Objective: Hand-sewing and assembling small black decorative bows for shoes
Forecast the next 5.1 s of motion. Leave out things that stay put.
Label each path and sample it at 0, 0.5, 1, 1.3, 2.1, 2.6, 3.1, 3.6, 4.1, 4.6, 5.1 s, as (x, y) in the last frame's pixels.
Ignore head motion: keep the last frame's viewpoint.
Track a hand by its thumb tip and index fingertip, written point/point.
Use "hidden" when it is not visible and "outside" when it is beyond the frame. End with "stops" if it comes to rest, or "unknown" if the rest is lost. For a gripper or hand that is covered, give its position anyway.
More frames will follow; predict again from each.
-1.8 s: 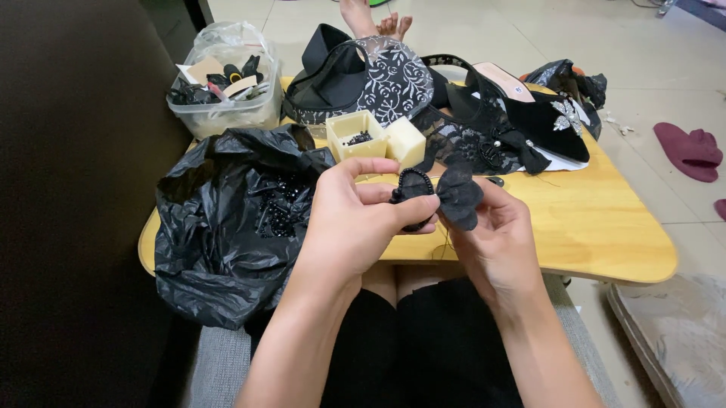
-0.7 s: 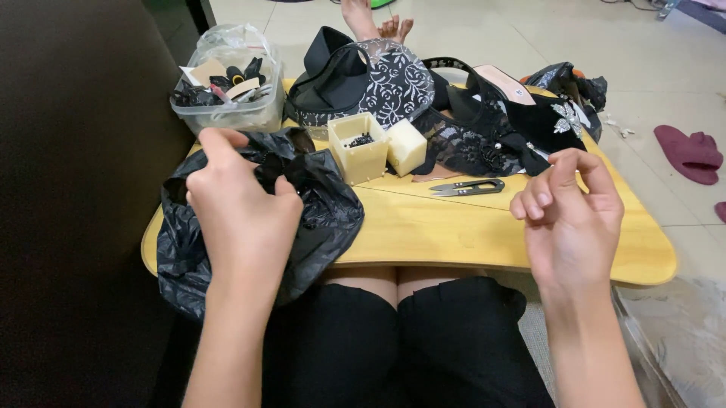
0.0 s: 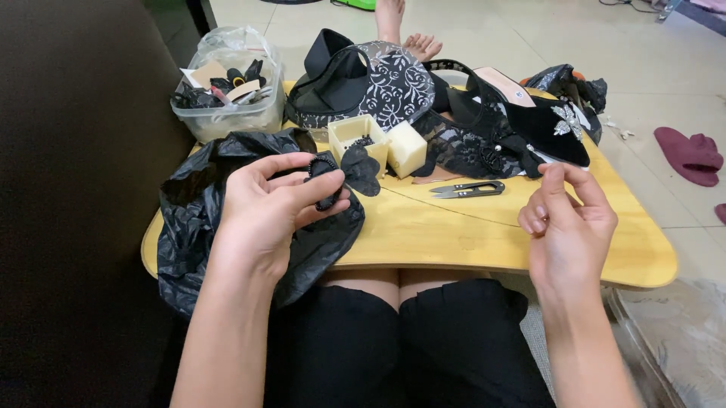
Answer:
black beaded butterfly bow: (344, 177) (342, 181) (343, 180) (346, 183) (401, 209) (386, 214) (370, 218) stops
sewing needle with black thread: (542, 169) (530, 172) (527, 174) (526, 174) (577, 170) (302, 194) (273, 223) (273, 228) (274, 217) (289, 181) (278, 230)
left hand: (332, 178)/(315, 158) (281, 149)/(314, 161) (327, 173)/(315, 164) (311, 150)/(320, 166) (398, 220)/(382, 186) (191, 202)/(195, 185) (279, 254)/(258, 210) (281, 257)/(259, 208) stops
right hand: (554, 169)/(547, 173) (545, 171)/(536, 175) (540, 175)/(532, 177) (540, 173)/(531, 177) (590, 166)/(584, 169) (318, 198)/(309, 197) (288, 228)/(286, 227) (286, 231)/(286, 228) (288, 219)/(287, 222) (302, 191)/(301, 187) (290, 233)/(289, 237)

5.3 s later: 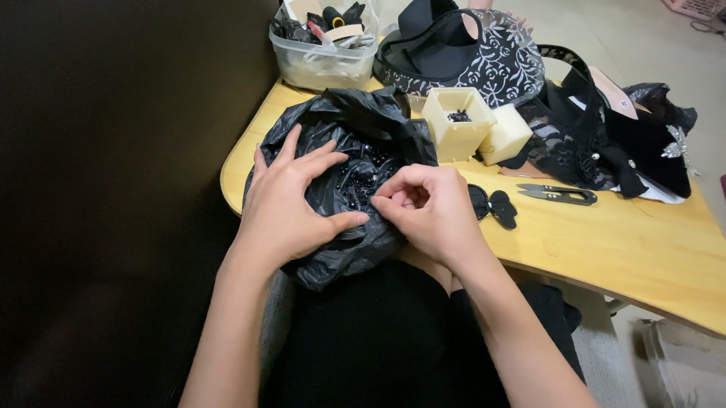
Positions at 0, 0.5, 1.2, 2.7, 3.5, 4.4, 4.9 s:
right hand: (380, 204)/(378, 207) (381, 205)/(381, 207) (375, 208)/(363, 192) (375, 204)/(366, 190) (384, 204)/(382, 202) (379, 201)/(377, 201) (373, 207)/(372, 206)

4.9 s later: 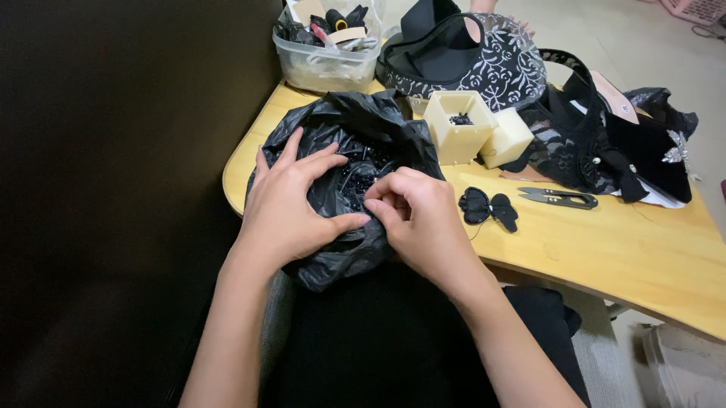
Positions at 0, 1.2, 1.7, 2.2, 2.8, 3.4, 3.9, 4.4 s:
black beaded butterfly bow: (489, 209) (489, 209) (489, 209) (489, 209) (489, 209) (489, 209) (488, 217) (456, 257)
sewing needle with black thread: (361, 199) (360, 200) (356, 203) (371, 185) (513, 133) (555, 182) (718, 162) (654, 180)
left hand: (361, 223)/(343, 168) (361, 226)/(345, 168) (363, 224)/(345, 167) (361, 226)/(345, 168) (493, 149)/(495, 130) (531, 202)/(533, 207) (519, 193)/(520, 194) (482, 245)/(469, 249)
right hand: (375, 207)/(373, 206) (374, 207)/(368, 204) (370, 211)/(357, 197) (386, 195)/(376, 191) (484, 159)/(463, 148) (527, 198)/(529, 185) (718, 169)/(700, 173) (636, 184)/(625, 183)

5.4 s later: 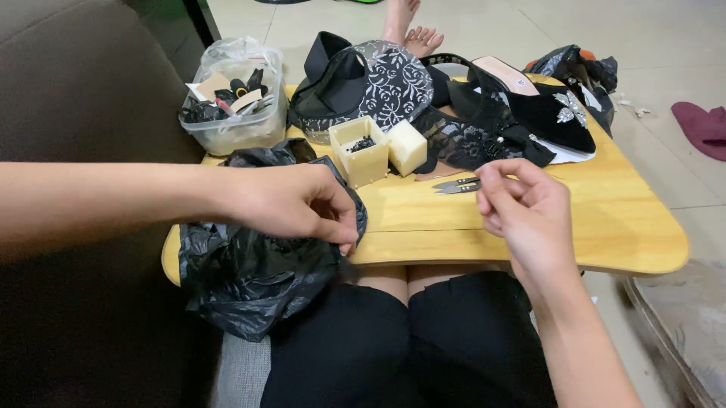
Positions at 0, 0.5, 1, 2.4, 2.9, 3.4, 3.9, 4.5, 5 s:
black beaded butterfly bow: (340, 270) (352, 259) (331, 287) (338, 266) (343, 249) (324, 245) (321, 242) (329, 240) (325, 237)
sewing needle with black thread: (479, 170) (470, 173) (455, 180) (469, 186) (476, 224) (476, 224) (476, 224) hidden hidden
left hand: (351, 240)/(345, 256) (374, 241)/(369, 258) (313, 241)/(302, 259) (350, 250)/(345, 256) (344, 229)/(337, 242) (338, 222)/(333, 234) (336, 220)/(324, 239) (342, 217)/(332, 228) (341, 220)/(333, 221)
right hand: (486, 166)/(476, 169) (477, 176)/(470, 179) (462, 182)/(456, 183) (473, 168)/(464, 168) (355, 197)/(343, 213) (353, 210)/(346, 231) (367, 223)/(364, 231) (419, 200)/(418, 211) (421, 193)/(419, 211)

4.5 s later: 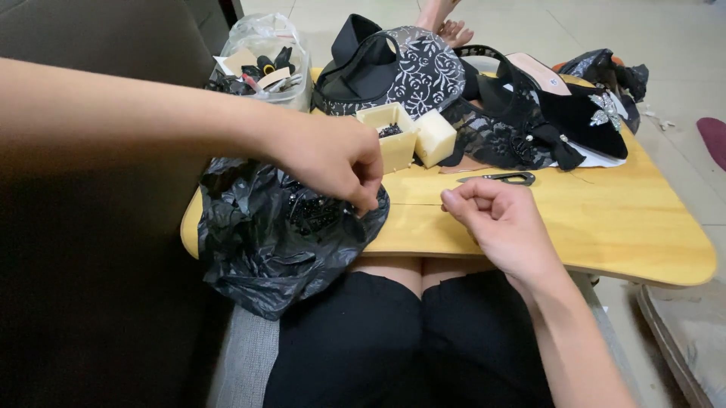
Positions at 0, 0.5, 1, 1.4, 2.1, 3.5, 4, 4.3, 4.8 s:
black beaded butterfly bow: (347, 228) (343, 225) (355, 250) (362, 242) (359, 255) (378, 238) (379, 247) (388, 267) (394, 232)
sewing needle with black thread: hidden hidden (545, 152) (510, 202) stops
left hand: (365, 205)/(354, 215) (364, 208)/(355, 208) (368, 227)/(359, 242) (373, 213)/(371, 227) (376, 230)/(356, 238) (361, 250)/(360, 233) (337, 233)/(339, 233) (381, 269)/(379, 256) (384, 238)/(386, 236)
right hand: (443, 193)/(441, 205) (445, 186)/(442, 204) (549, 150)/(531, 185) (401, 193)/(388, 186) (391, 227)/(385, 238) (389, 238)/(384, 240) (389, 237)/(388, 241) (387, 246)/(384, 246) (406, 223)/(399, 220)

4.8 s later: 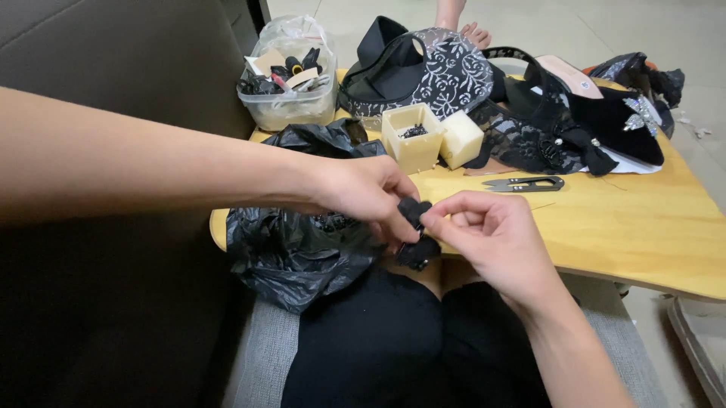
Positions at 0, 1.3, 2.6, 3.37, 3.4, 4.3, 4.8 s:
black beaded butterfly bow: (417, 232) (434, 210) (428, 199) (428, 213) (428, 213) (426, 226) (425, 234)
sewing needle with black thread: (543, 205) hidden hidden hidden hidden hidden (476, 228)
left hand: (408, 238)/(410, 237) (422, 232)/(422, 228) (425, 188)/(418, 192) (423, 203)/(426, 210) (423, 204)/(428, 214) (425, 231)/(433, 227) (428, 237)/(433, 234)
right hand: (430, 224)/(423, 221) (464, 210)/(455, 196) (447, 213)/(445, 214) (443, 223)/(439, 228) (443, 224)/(439, 228) (454, 230)/(450, 234) (449, 231)/(452, 236)

